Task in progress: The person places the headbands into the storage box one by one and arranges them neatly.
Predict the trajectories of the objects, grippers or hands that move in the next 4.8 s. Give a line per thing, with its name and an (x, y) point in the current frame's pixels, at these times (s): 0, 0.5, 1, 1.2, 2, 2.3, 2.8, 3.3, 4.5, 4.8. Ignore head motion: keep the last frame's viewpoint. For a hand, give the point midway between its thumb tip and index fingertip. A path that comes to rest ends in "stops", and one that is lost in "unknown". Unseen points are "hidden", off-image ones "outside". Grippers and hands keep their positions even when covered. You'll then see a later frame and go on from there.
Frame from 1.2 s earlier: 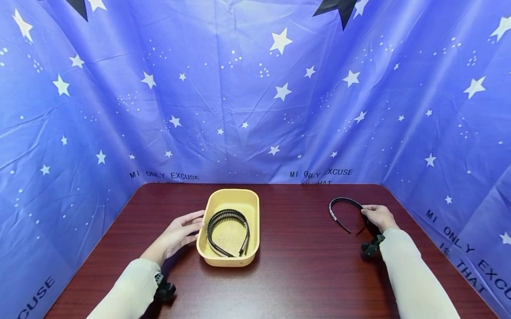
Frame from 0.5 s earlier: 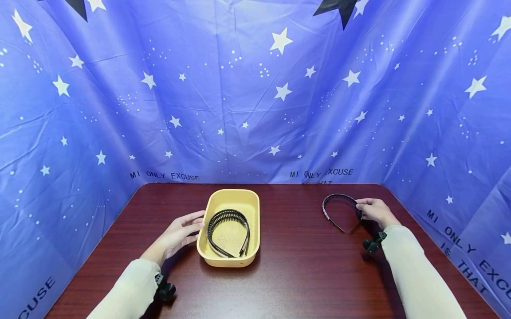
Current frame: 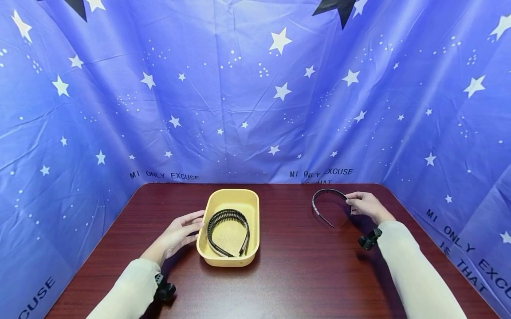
black toothed headband: (331, 206) (317, 204) (304, 202) (299, 203) (272, 204) (261, 208) (242, 217) (231, 224) (227, 227) (227, 228)
right hand: (351, 200) (335, 197) (322, 195) (317, 195) (290, 197) (279, 200) (260, 207) (250, 210) (246, 214) (246, 214)

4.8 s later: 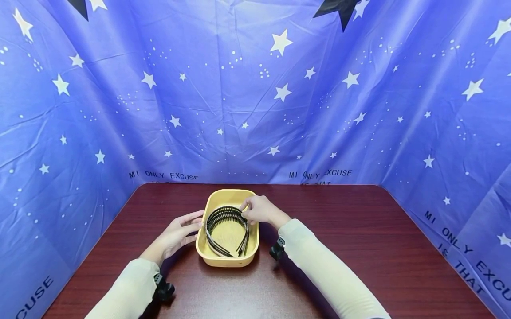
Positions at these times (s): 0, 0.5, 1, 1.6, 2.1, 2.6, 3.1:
right hand: (245, 214) (244, 215) (244, 213) (246, 211) (255, 211) (270, 213) (289, 217)

